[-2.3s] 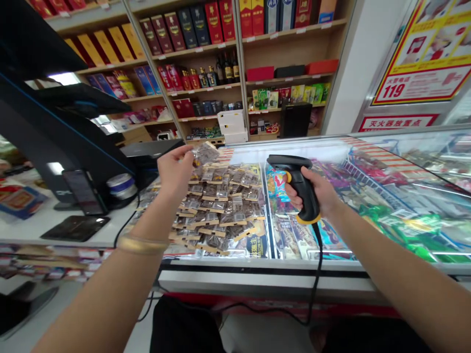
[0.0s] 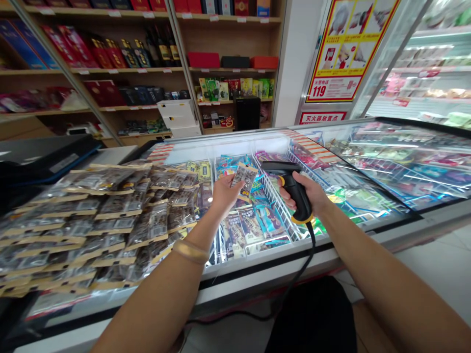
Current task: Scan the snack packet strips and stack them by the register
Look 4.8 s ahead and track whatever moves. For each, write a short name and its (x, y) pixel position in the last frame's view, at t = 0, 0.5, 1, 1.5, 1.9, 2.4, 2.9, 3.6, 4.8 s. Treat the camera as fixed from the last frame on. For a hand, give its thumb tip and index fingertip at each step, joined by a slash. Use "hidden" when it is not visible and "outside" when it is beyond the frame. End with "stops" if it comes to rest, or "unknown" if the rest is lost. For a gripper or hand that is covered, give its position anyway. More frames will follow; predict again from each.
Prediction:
black and yellow barcode scanner: (294, 188) (293, 187) (228, 183) (215, 200) (247, 187) (261, 181) (262, 182) (258, 184) (263, 191)
clear snack packet with tan edges: (244, 177) (245, 176) (91, 147) (109, 182) hidden hidden hidden hidden (222, 179)
left hand: (245, 182)/(246, 176) (245, 181)/(244, 173) (83, 149)/(82, 140) (82, 177)/(83, 171) (111, 163)/(103, 142) (234, 192)/(227, 180) (226, 195)/(225, 198) (101, 165)/(79, 159) (225, 188)/(226, 184)
right hand: (292, 173)/(281, 186) (294, 173)/(285, 184) (224, 165)/(215, 180) (209, 186)/(204, 198) (241, 172)/(236, 184) (259, 169)/(253, 179) (259, 169)/(253, 178) (255, 171)/(249, 178) (258, 175)/(253, 187)

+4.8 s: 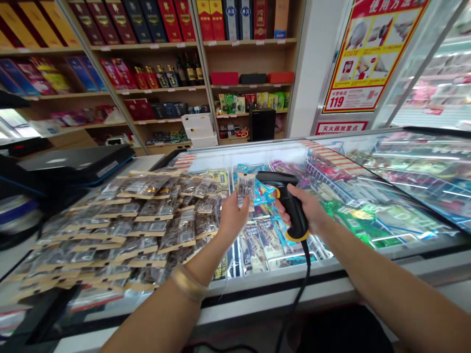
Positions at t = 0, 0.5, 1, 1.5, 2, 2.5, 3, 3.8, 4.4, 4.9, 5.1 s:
black and yellow barcode scanner: (289, 201) (292, 204) (297, 193) (351, 190) (351, 193) (243, 198) (257, 198) (280, 200) (309, 182) (348, 186) (348, 186)
clear snack packet with tan edges: (245, 187) (246, 187) (273, 184) (297, 180) (301, 183) stops
clear snack packet with tan edges: hidden hidden hidden hidden hidden hidden (178, 172) (237, 187) (249, 183) (287, 180) (291, 180)
right hand: (285, 184)/(279, 196) (283, 185)/(278, 199) (296, 173)/(286, 186) (354, 178)/(345, 185) (347, 173)/(335, 184) (239, 176)/(230, 192) (254, 178)/(244, 192) (274, 184)/(269, 197) (306, 164)/(295, 176) (350, 169)/(339, 180) (347, 169)/(337, 180)

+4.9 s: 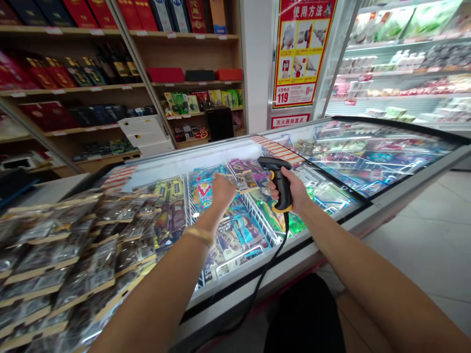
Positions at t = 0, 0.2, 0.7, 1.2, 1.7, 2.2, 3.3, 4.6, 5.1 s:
black and yellow barcode scanner: (280, 181) (280, 181) (269, 183) (156, 222) (158, 234) (222, 206) (261, 179) (190, 203) (174, 229)
clear snack packet with tan edges: (235, 182) (239, 182) (228, 190) stops
clear snack packet with tan edges: hidden hidden hidden hidden outside (168, 201) (196, 182) hidden (231, 186)
left hand: (228, 182)/(225, 175) (231, 185)/(228, 181) (154, 179)/(149, 161) (22, 232)/outside outside (169, 211)/(166, 203) (192, 185)/(185, 169) (77, 199)/(63, 193) (83, 223)/(53, 215)
right hand: (280, 166)/(273, 177) (277, 166)/(272, 177) (266, 169)/(260, 179) (146, 201)/(143, 220) (149, 215)/(145, 232) (215, 188)/(211, 203) (257, 162)/(250, 176) (182, 182)/(177, 200) (165, 211)/(162, 229)

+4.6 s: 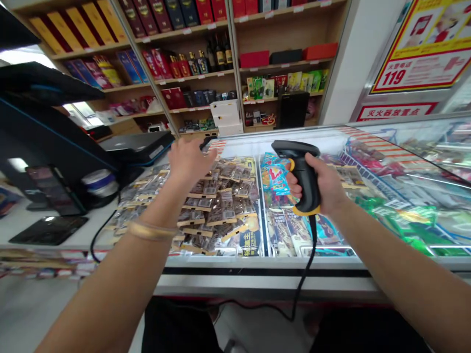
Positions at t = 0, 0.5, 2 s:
black and yellow barcode scanner: (303, 175) (281, 193) (388, 164)
clear snack packet with tan edges: hidden (210, 163) (297, 151)
left hand: (215, 151)/(204, 146) (214, 169)/(197, 159) (298, 155)/(285, 140)
right hand: (302, 153)/(289, 169) (276, 175)/(269, 191) (392, 139)/(371, 155)

